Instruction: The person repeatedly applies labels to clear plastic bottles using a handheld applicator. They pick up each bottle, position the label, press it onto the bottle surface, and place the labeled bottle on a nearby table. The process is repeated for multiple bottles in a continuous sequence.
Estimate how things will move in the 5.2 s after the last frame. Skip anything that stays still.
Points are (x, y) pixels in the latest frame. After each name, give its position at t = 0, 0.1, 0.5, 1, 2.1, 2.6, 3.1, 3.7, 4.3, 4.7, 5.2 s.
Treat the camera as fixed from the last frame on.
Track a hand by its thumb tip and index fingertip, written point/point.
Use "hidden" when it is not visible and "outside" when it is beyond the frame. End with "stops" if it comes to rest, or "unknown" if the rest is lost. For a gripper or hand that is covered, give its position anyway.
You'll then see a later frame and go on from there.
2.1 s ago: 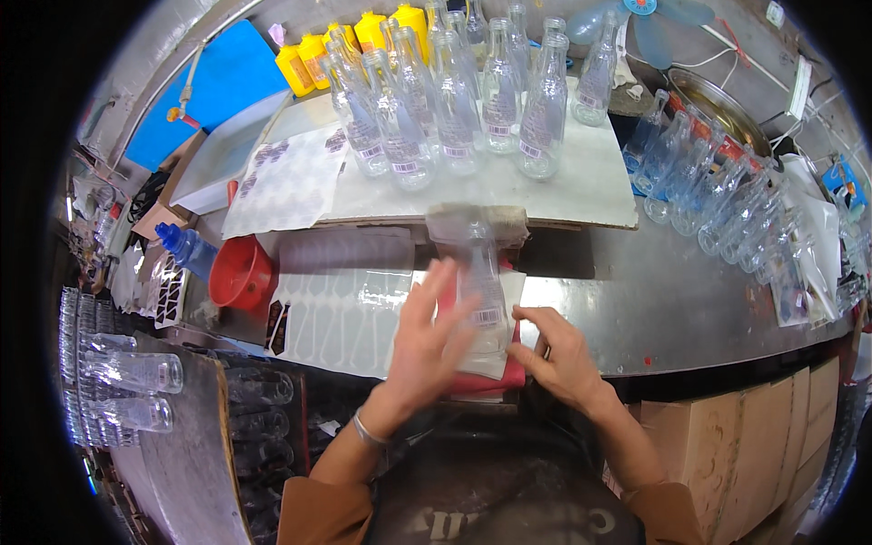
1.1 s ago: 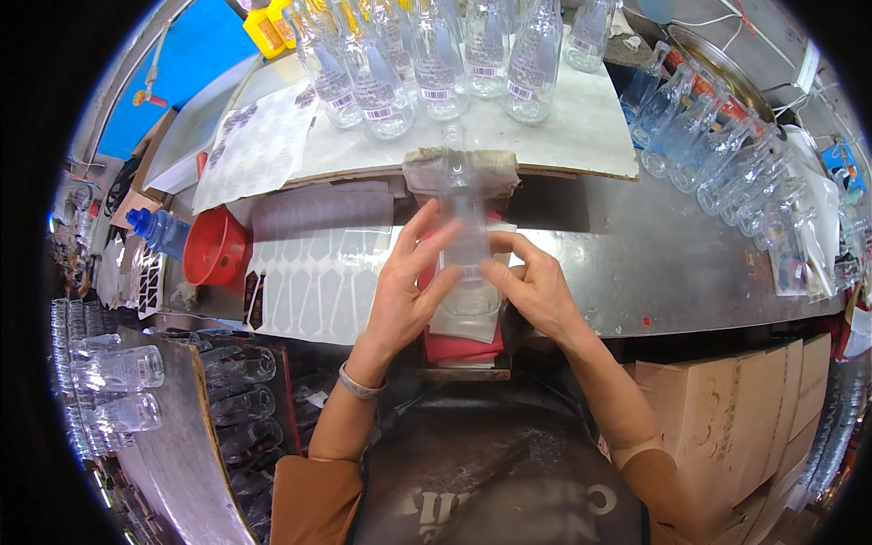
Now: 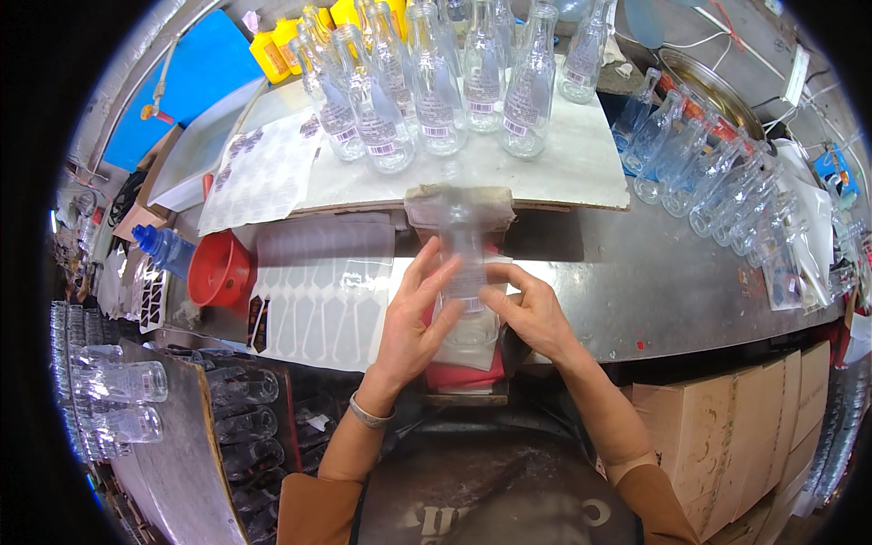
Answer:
clear bottle with barcode label: (463, 272) (463, 272) (464, 272) (464, 273) (475, 265) (480, 280) (452, 257) (437, 275) (451, 242) (454, 270) (445, 268)
black squeegee card: hidden hidden (543, 296) (537, 290) hidden hidden hidden (476, 316) (464, 330) (455, 341) (512, 334)
right hand: (482, 294)/(481, 271) (484, 291)/(482, 270) (565, 250)/(544, 270) (553, 264)/(540, 257) (467, 372)/(447, 360) (455, 260)/(453, 244) (458, 319)/(461, 306) (501, 338)/(501, 323) (435, 318)/(437, 305) (474, 343)/(480, 332) (525, 329)/(507, 311)

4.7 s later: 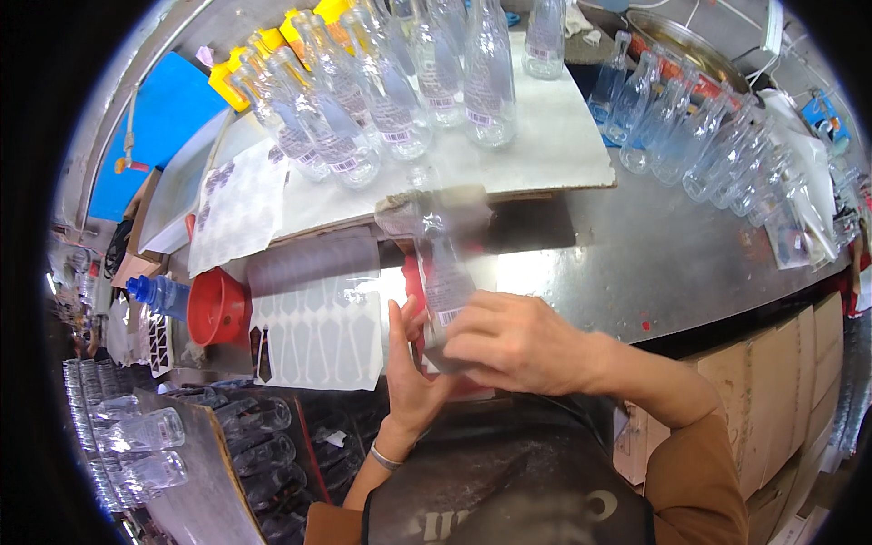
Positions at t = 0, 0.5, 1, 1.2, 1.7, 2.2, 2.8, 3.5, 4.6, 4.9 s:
clear bottle with barcode label: (443, 272) (433, 272) (506, 299) (587, 137) (553, 53) stops
clear bottle: (654, 124) (654, 124) (654, 124) (654, 124) (654, 124) (656, 129) (477, 295) (452, 272) (453, 280) (453, 280)
black squeegee card: (444, 354) (506, 336) hidden hidden hidden (673, 162) (538, 253) hidden hidden hidden
dark necktie-shaped label: (264, 358) (264, 358) (264, 358) (264, 358) (264, 358) (264, 358) (264, 358) (264, 358) (273, 371) (286, 349)
left hand: (462, 361)/(389, 296) (448, 276)/(417, 239) (492, 351)/(424, 264) (465, 337)/(412, 268) (454, 316)/(430, 266) (464, 332)/(448, 282) (497, 335)/(447, 247) (462, 311)/(419, 259) (285, 388)/(282, 383) (288, 298)/(286, 291)
right hand: (466, 354)/(469, 342) (518, 330)/(498, 314) (514, 266)/(520, 234) (608, 32)/(616, 34) outside (666, 113)/(675, 110) (475, 169)/(488, 168) (499, 337)/(492, 288) (559, 314)/(552, 303) (558, 315)/(551, 304)

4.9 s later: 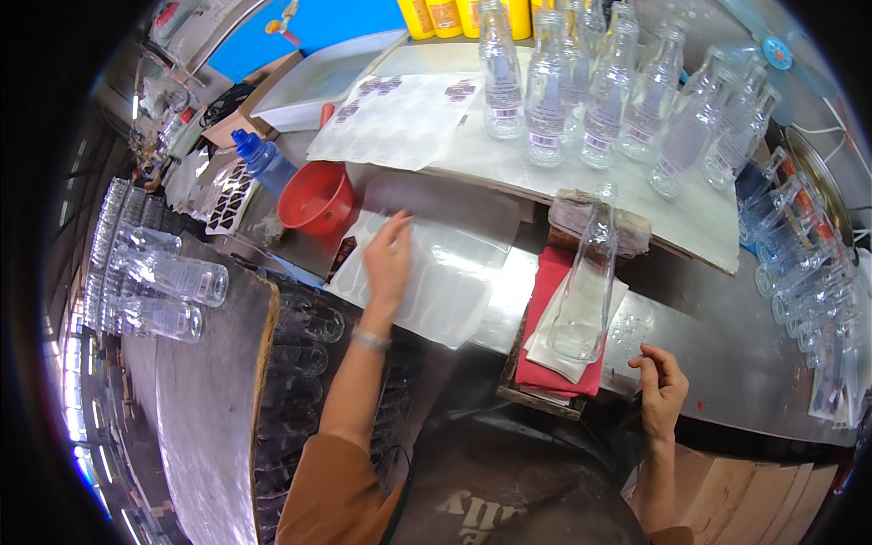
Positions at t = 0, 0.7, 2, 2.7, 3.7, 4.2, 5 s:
black squeegee card: hidden hidden hidden hidden hidden (626, 345) (629, 319)
dark necktie-shaped label: (390, 271) (535, 219) (598, 296) (589, 303) (589, 304) (599, 301) (602, 299)
left hand: (407, 226)/(406, 219) (519, 221)/(529, 218) (579, 303)/(590, 242) (564, 315)/(560, 265) (566, 314)/(560, 268) (567, 292)/(573, 243) (579, 294)/(590, 249)
right hand: (645, 361)/(642, 349) (573, 369)/(604, 321) (585, 319)/(601, 286) (590, 326)/(603, 295) (592, 325)/(594, 298) (661, 312)/(632, 317) (645, 309)/(645, 287)

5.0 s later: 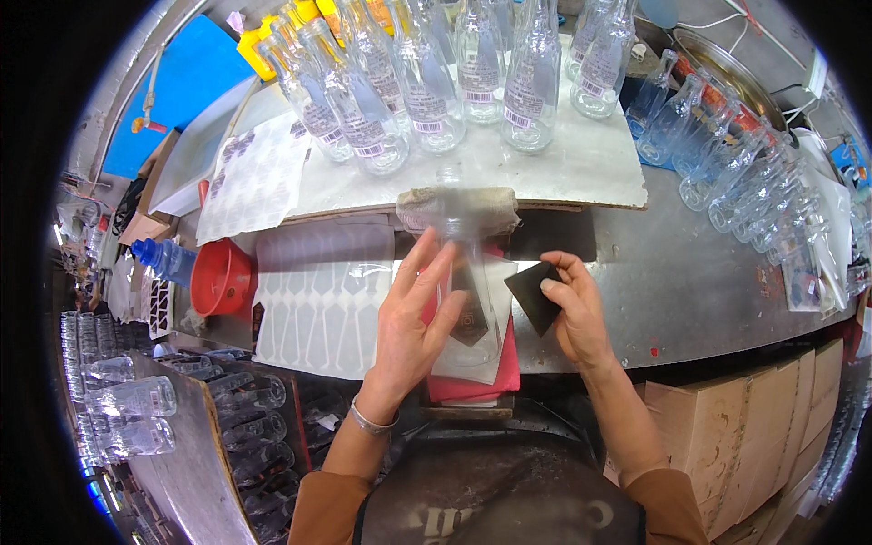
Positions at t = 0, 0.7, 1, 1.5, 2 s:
black squeegee card: (533, 296) (497, 210) (489, 203) (545, 238) (513, 220)
left hand: (458, 295)/(452, 245) (462, 298)/(456, 247) (462, 297)/(456, 246) (457, 229)/(442, 231) (449, 236)/(445, 231)
right hand: (546, 281)/(541, 255) (493, 207)/(480, 177) (490, 200)/(476, 170) (553, 230)/(552, 195) (515, 215)/(509, 185)

